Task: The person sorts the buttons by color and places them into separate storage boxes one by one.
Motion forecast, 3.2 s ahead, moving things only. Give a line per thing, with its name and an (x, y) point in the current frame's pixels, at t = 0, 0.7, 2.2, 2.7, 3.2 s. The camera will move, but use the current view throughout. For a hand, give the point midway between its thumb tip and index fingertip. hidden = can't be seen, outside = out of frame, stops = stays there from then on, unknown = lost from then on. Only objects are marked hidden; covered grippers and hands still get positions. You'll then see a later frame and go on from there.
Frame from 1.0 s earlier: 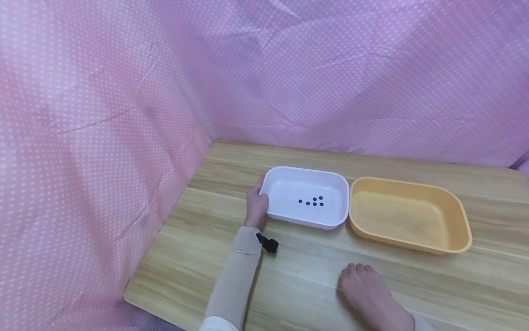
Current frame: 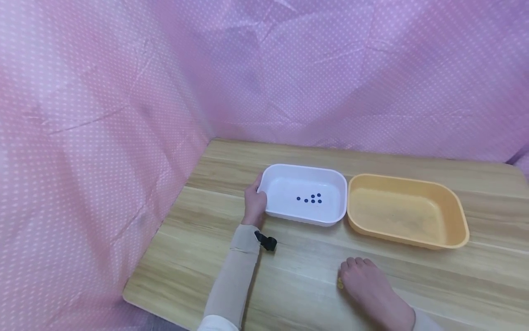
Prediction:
small yellow button: hidden hidden (395, 209) (400, 205) (403, 201)
right hand: (350, 279) (349, 275) (397, 210) (403, 207) (405, 202)

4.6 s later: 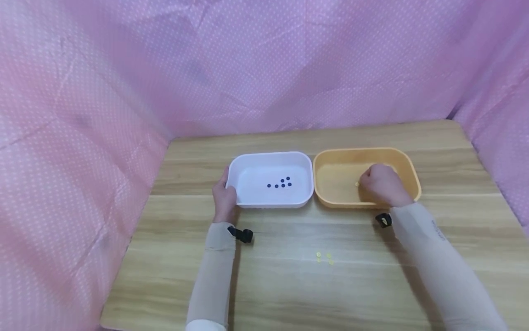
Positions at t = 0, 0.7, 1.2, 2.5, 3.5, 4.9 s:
small yellow button: (319, 254) (319, 254) (318, 256) hidden (347, 192) (367, 182)
right hand: (368, 184) (330, 233) (320, 261) (323, 234) (351, 195) (379, 186)

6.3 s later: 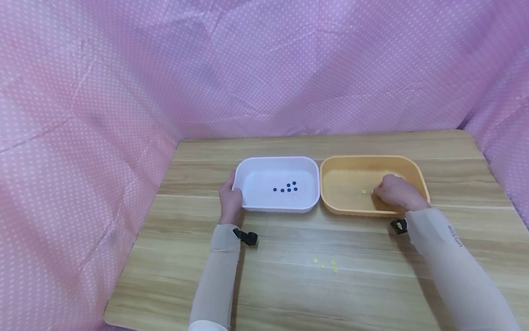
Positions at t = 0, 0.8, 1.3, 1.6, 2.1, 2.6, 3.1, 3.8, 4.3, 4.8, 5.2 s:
small yellow button: (316, 260) (316, 260) hidden hidden hidden hidden hidden (339, 205) (353, 191) (375, 184) (383, 192)
right hand: (382, 194) (336, 226) (318, 261) (316, 264) (320, 262) (319, 260) (319, 259) (340, 208) (357, 193) (378, 188) (396, 194)

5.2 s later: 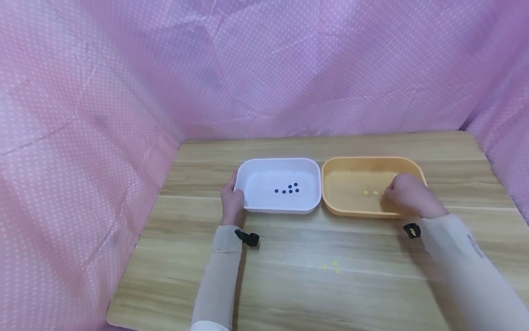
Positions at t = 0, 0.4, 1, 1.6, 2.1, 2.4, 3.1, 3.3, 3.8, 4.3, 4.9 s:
small yellow button: (337, 270) (337, 270) (337, 270) (337, 270) hidden hidden hidden hidden hidden hidden (340, 212)
small yellow button: (336, 263) (336, 263) (336, 263) (336, 263) (333, 262) (331, 261) (327, 260) stops

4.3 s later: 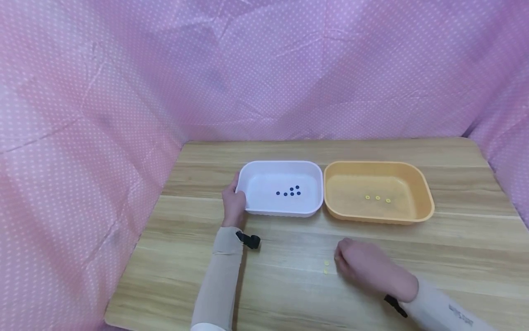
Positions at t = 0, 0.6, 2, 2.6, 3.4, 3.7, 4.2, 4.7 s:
small yellow button: hidden (342, 214) (369, 189) (361, 200) stops
right hand: (341, 261) (345, 218) (372, 194) (368, 205) (361, 202) (361, 198) (335, 225) (332, 268)

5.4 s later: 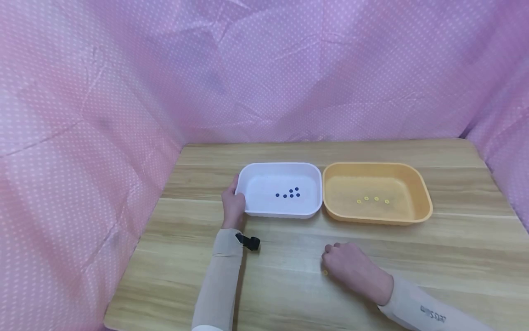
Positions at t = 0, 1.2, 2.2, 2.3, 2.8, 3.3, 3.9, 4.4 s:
small yellow button: hidden hidden (348, 194) (349, 191) (366, 189) (370, 203) stops
right hand: (333, 267) (334, 264) (351, 196) (353, 194) (369, 192) (382, 207) (384, 207) (377, 204)

